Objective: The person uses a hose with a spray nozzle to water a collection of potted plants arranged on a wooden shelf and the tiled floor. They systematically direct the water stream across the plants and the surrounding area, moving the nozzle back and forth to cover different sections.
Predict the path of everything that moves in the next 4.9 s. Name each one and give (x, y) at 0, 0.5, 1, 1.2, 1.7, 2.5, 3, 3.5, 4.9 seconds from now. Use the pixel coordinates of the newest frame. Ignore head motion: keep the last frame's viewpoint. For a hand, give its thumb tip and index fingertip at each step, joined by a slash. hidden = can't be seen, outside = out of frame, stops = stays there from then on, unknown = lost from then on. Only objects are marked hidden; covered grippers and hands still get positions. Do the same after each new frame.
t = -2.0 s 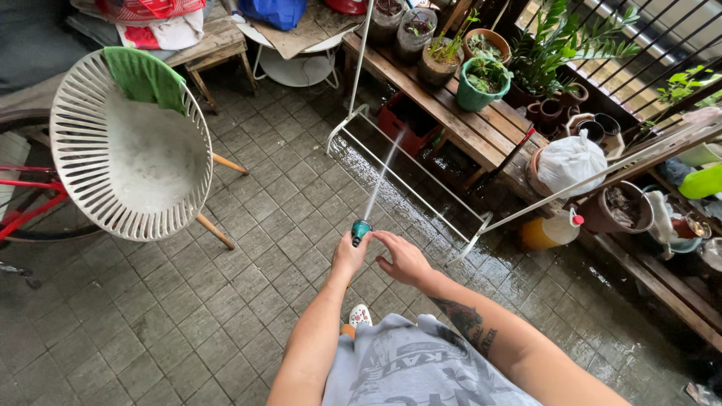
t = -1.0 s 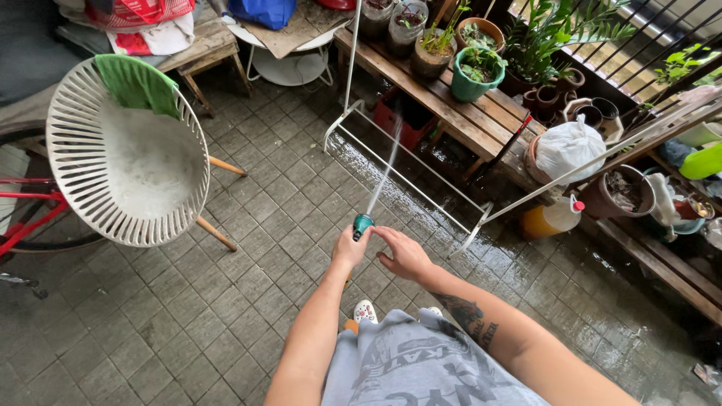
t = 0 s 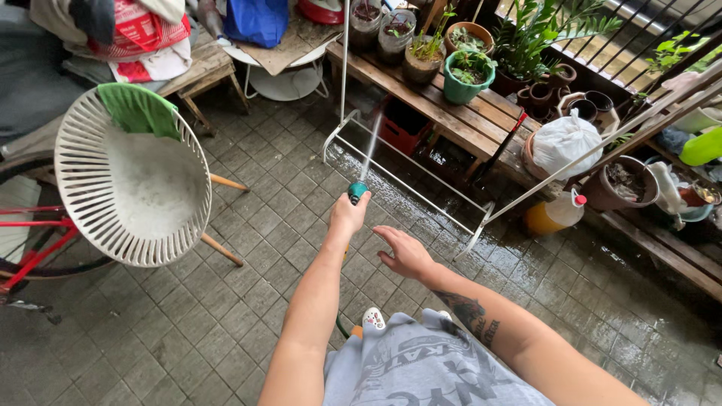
teal spray nozzle on green garden hose: (357, 192) (370, 191) (377, 181) (378, 169) (401, 177) (426, 153) (402, 153) (399, 161) (331, 245)
left hand: (369, 193)/(353, 203) (383, 193)/(366, 202) (388, 182)/(372, 192) (390, 170)/(376, 181) (413, 178)/(401, 183) (416, 164)/(402, 159) (391, 164)/(383, 157) (387, 168)/(387, 157) (317, 258)/(329, 232)
right hand: (381, 256)/(374, 228) (390, 237)/(389, 207) (393, 216)/(394, 187) (398, 200)/(398, 173) (401, 201)/(404, 188) (417, 154)/(420, 166) (393, 153)/(400, 160) (389, 162)/(399, 171) (322, 250)/(333, 260)

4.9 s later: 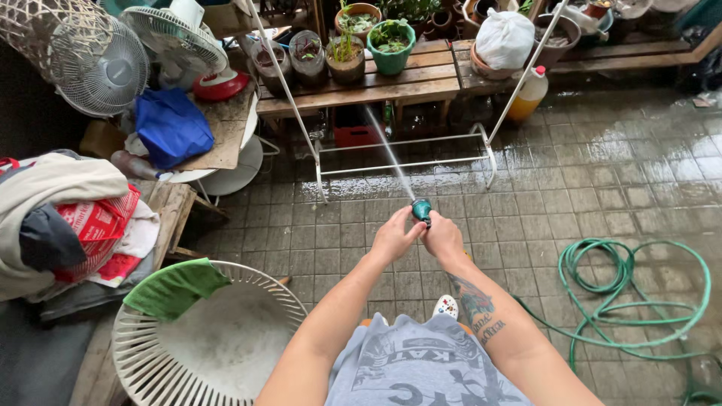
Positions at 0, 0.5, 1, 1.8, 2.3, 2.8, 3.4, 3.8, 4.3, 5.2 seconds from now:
teal spray nozzle on green garden hose: (422, 211) (414, 250) (439, 264) (407, 276) (375, 276) (353, 274) (351, 274) (347, 276) (333, 281) (324, 288)
left hand: (424, 226)/(410, 205) (413, 270)/(405, 244) (441, 285)/(430, 259) (417, 297)/(397, 275) (379, 293)/(364, 273) (353, 290)/(343, 271) (353, 291)/(341, 271) (351, 293)/(337, 273) (337, 299)/(322, 279) (329, 305)/(313, 285)
right hand: (418, 221)/(429, 223) (407, 260)/(421, 262) (432, 272)/(445, 274) (405, 289)/(418, 286) (377, 288)/(388, 286) (357, 287)/(366, 284) (355, 289)/(365, 285) (352, 290)/(362, 286) (340, 294)/(349, 289) (329, 300)/(339, 296)

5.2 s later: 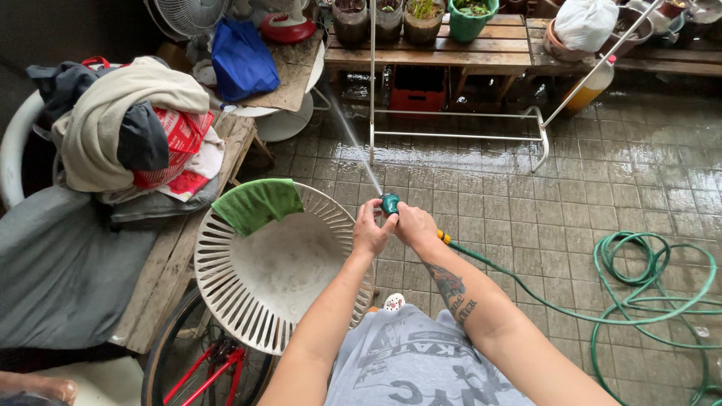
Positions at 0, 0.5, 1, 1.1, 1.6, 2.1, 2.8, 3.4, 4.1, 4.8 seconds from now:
teal spray nozzle on green garden hose: (390, 204) (394, 203) (406, 205) (407, 204) (412, 215) (418, 222) (427, 214) (436, 209) (488, 229) (504, 219)
left hand: (396, 217)/(380, 201) (400, 218)/(383, 200) (411, 219)/(395, 201) (412, 220)/(397, 201) (419, 229)/(402, 213) (424, 236)/(408, 219) (433, 230)/(418, 211) (440, 225)/(426, 205) (493, 245)/(479, 223) (509, 235)/(494, 212)
right hand: (393, 216)/(401, 216) (397, 215)/(404, 215) (407, 217)/(416, 217) (409, 217)/(417, 216) (413, 227)/(422, 227) (422, 234)/(428, 234) (427, 229)/(437, 227) (435, 225)/(446, 223) (486, 243)/(495, 244) (497, 231)/(509, 235)

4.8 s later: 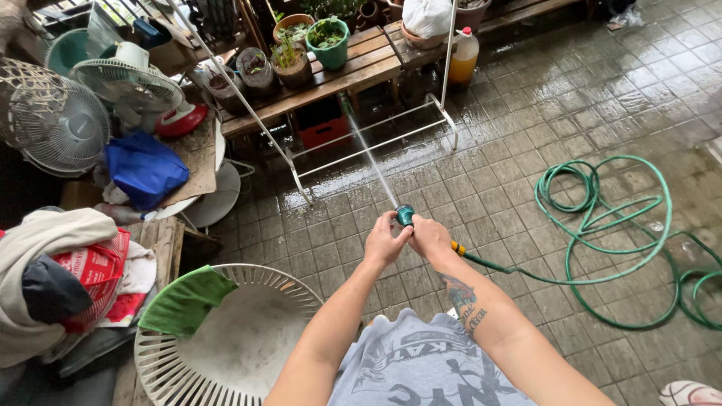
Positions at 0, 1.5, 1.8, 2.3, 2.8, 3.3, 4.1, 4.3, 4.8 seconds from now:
teal spray nozzle on green garden hose: (405, 215) (463, 192) (468, 189) (478, 189) (467, 200) (455, 214) (422, 216) (406, 215) (402, 226)
left hand: (411, 229)/(394, 213) (463, 203)/(445, 191) (470, 194)/(451, 182) (477, 196)/(462, 183) (473, 201)/(456, 189) (469, 210)/(453, 205) (432, 220)/(420, 212) (413, 221)/(403, 211) (403, 239)/(395, 224)
right hand: (404, 228)/(417, 228) (457, 201)/(471, 203) (464, 196)/(475, 201) (471, 200)/(482, 203) (462, 211)/(473, 212) (456, 229)/(459, 222) (425, 229)/(431, 228) (410, 228)/(416, 226) (405, 238)/(411, 238)

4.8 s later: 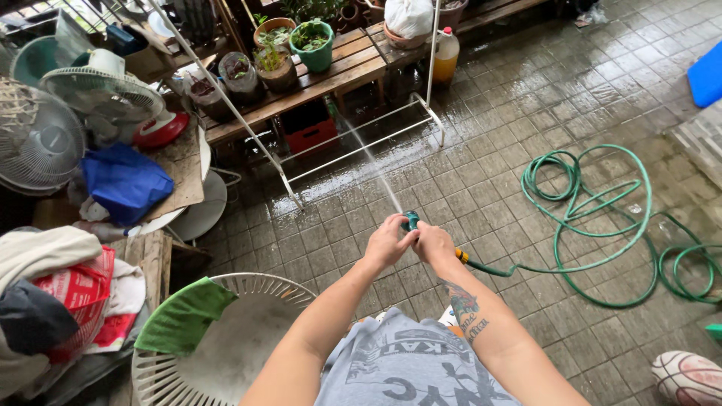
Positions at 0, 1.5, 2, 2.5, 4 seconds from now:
teal spray nozzle on green garden hose: (412, 221) (538, 177) (556, 129) (583, 88) (631, 60)
left hand: (417, 233)/(406, 220) (543, 182)/(536, 169) (558, 132)/(552, 123) (589, 92)/(581, 82) (639, 61)/(627, 56)
right hand: (415, 233)/(421, 233) (531, 188)/(532, 188) (547, 144)/(552, 141) (571, 100)/(575, 103) (620, 68)/(622, 77)

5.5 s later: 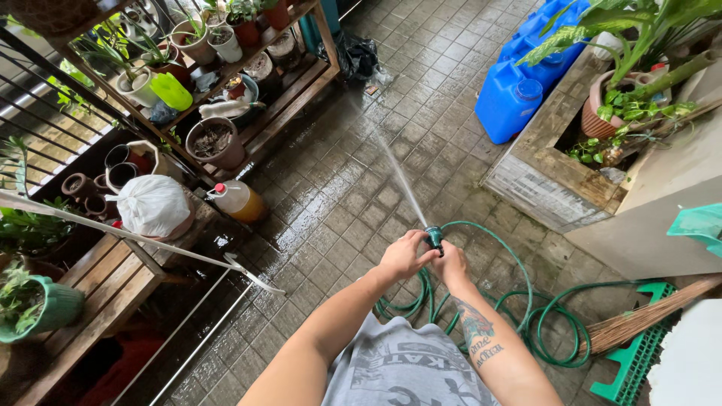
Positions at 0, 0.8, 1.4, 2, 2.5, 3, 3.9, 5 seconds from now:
teal spray nozzle on green garden hose: (434, 238) (423, 241) (421, 239) (393, 216) (406, 231) (416, 249) (411, 291) (433, 305)
left hand: (437, 255)/(425, 235) (427, 254)/(416, 238) (420, 255)/(413, 237) (387, 229)/(385, 213) (395, 243)/(401, 223) (402, 265)/(411, 241) (405, 306)/(408, 284) (425, 318)/(430, 291)
right hand: (431, 249)/(436, 249) (419, 251)/(425, 250) (418, 252)/(425, 250) (390, 233)/(395, 231) (397, 237)/(407, 247) (404, 251)/(412, 265) (404, 299)/(408, 306) (425, 310)/(431, 322)

